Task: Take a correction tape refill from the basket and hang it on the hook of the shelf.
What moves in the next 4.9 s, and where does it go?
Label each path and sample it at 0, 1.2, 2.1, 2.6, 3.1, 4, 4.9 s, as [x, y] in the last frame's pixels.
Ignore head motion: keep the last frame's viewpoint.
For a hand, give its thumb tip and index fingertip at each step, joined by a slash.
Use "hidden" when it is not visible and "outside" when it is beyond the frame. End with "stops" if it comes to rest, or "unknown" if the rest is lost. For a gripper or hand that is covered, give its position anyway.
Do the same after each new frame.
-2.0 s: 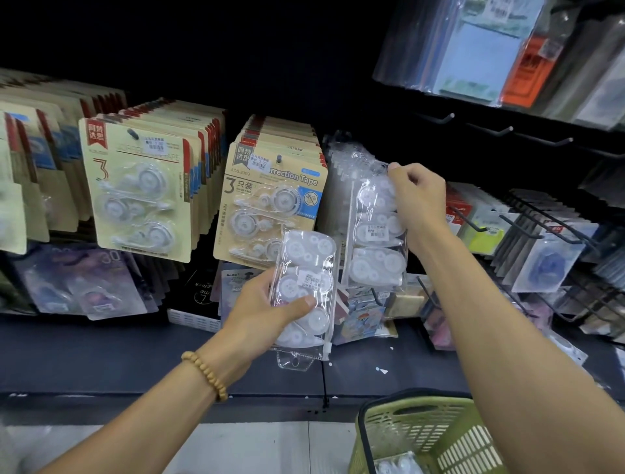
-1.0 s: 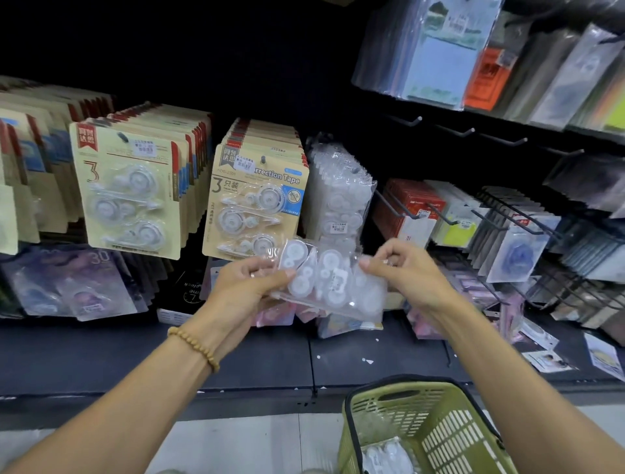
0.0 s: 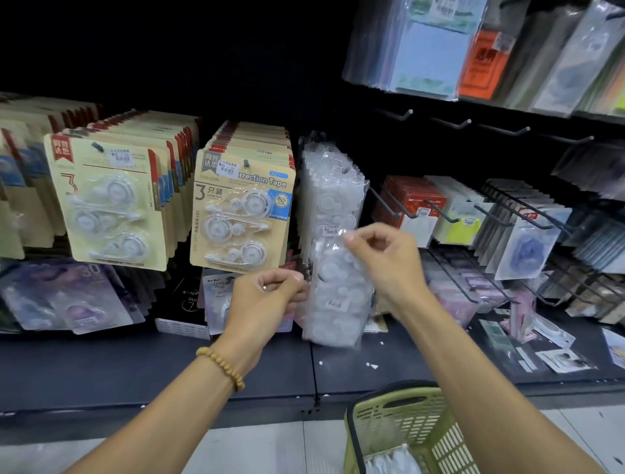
clear correction tape refill pack: [339, 291] [344, 226] [332, 214] stops
clear correction tape refill pack: hidden hidden hidden hidden outside outside [422, 433]
left hand: [301, 277]/[303, 280] [279, 330]/[283, 332] [341, 440]/[347, 439] outside outside/[423, 455] outside [445, 442]/[425, 441]
right hand: [343, 233]/[346, 245] [353, 167]/[350, 178] [451, 448]/[445, 445] outside outside outside outside

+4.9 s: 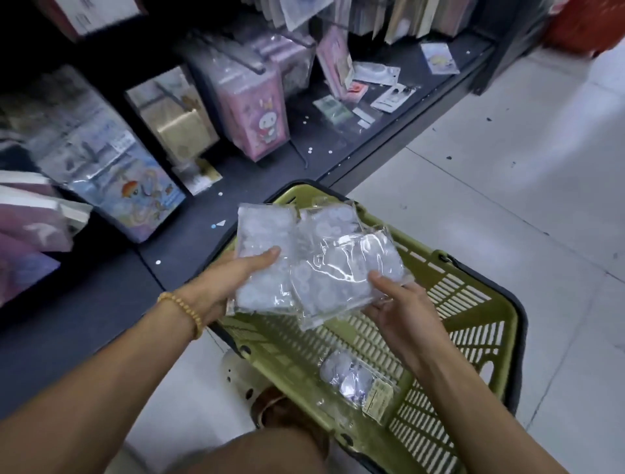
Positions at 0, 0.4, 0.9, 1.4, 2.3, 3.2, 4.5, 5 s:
clear correction tape refill pack: [347, 274] [279, 241] [119, 246] outside outside outside outside outside
clear correction tape refill pack: [266, 259] [158, 215] outside outside outside outside outside outside
left hand: [284, 254]/[279, 261] [206, 215]/[219, 211] outside/[33, 219] outside outside outside outside outside
right hand: [366, 277]/[360, 276] [313, 220]/[310, 226] [157, 206]/[158, 193] outside outside unknown

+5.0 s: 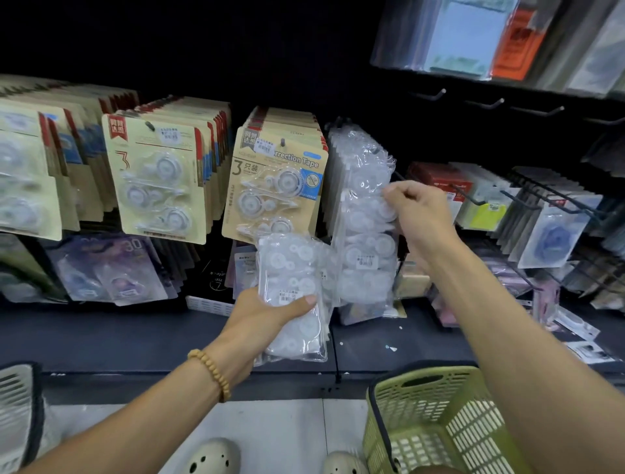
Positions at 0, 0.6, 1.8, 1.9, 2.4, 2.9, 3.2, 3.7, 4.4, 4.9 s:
clear correction tape refill pack: [367, 249] [362, 203] [350, 179] [356, 185] [356, 185] [356, 185] [356, 185] hidden hidden hidden
clear correction tape refill pack: hidden [318, 281] [351, 252] [357, 251] [395, 265] [414, 284] [403, 247] [371, 200] [370, 187] [370, 187]
clear correction tape refill pack: hidden hidden hidden hidden hidden hidden hidden hidden [326, 302] [344, 255]
clear correction tape refill pack: [291, 295] [277, 304] [297, 288] [300, 283] [315, 261] [328, 267] [310, 270] [298, 268] hidden hidden
left hand: [317, 302]/[305, 294] [301, 315]/[293, 304] [315, 306]/[311, 288] [323, 304]/[317, 286] [333, 264]/[334, 254] [343, 264]/[344, 258] [325, 261]/[325, 259] [310, 264]/[311, 259] [340, 297]/[335, 288] [335, 257]/[323, 247]
right hand: [384, 188]/[379, 197] [387, 155]/[379, 164] [360, 170]/[385, 162] [386, 167]/[395, 173] [409, 268]/[417, 251] [399, 271]/[405, 255] [403, 196]/[395, 206] [387, 150]/[381, 158] [334, 216]/[344, 202] [378, 257]/[377, 266]

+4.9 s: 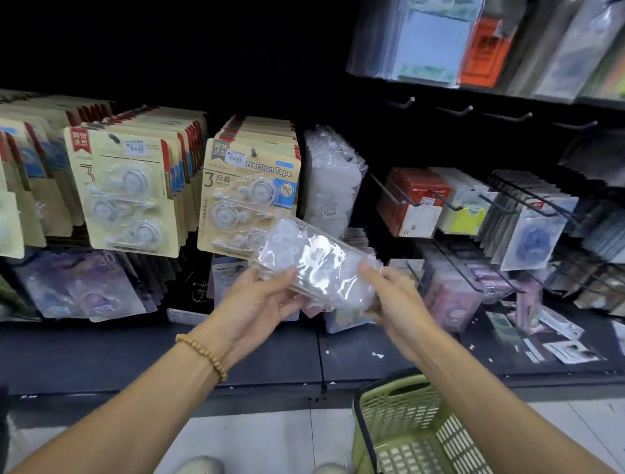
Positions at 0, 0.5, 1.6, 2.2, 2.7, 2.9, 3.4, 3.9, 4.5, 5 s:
clear correction tape refill pack: [317, 266] [332, 307] [348, 325] [346, 215] [350, 214] [341, 211] [340, 204] hidden hidden hidden
clear correction tape refill pack: hidden [306, 323] [300, 318] [291, 308] [294, 311] [298, 314] [315, 327] [339, 218] [342, 211] [342, 209]
left hand: [306, 268]/[298, 257] [324, 287]/[319, 265] [314, 281]/[306, 266] [279, 260]/[281, 257] [282, 262]/[286, 260] [289, 266]/[291, 263] [313, 290]/[317, 278] [289, 277]/[295, 279] [294, 309]/[295, 308] [300, 312]/[301, 309]
right hand: [354, 266]/[354, 274] [325, 253]/[330, 244] [322, 276]/[320, 255] [357, 158]/[350, 161] [358, 159]/[356, 168] [358, 160]/[352, 166] [323, 257]/[322, 265] [359, 161]/[353, 170] [357, 152]/[354, 161] [356, 149]/[352, 161]

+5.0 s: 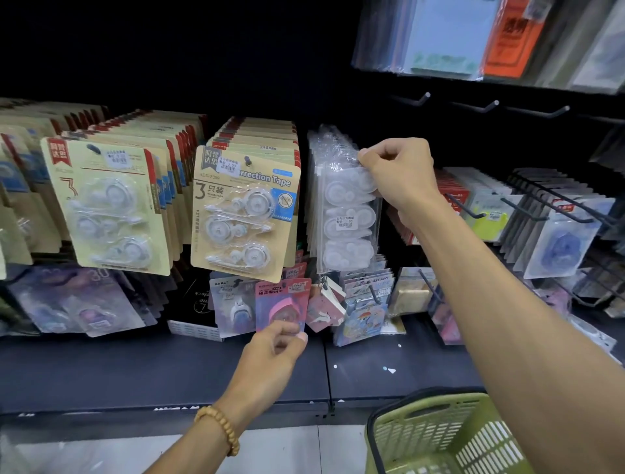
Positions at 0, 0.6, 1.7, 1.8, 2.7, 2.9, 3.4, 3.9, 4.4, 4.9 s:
clear correction tape refill pack with yellow label: hidden hidden hidden hidden outside outside [458, 419] [398, 361] [349, 243] [348, 223]
left hand: [302, 334]/[303, 330] [299, 331]/[300, 328] [352, 391]/[354, 393] [376, 421]/[373, 419] [416, 470]/[417, 442] [418, 471]/[414, 445] outside/[439, 389] [390, 374]/[397, 357] [305, 283]/[311, 292] [282, 295]/[286, 293]
right hand: [362, 153]/[358, 167] [366, 162]/[360, 170] [449, 325]/[446, 332] [481, 389]/[476, 395] outside outside [471, 382]/[476, 392] [428, 298]/[421, 305] [368, 187]/[366, 196] [367, 168]/[361, 174]

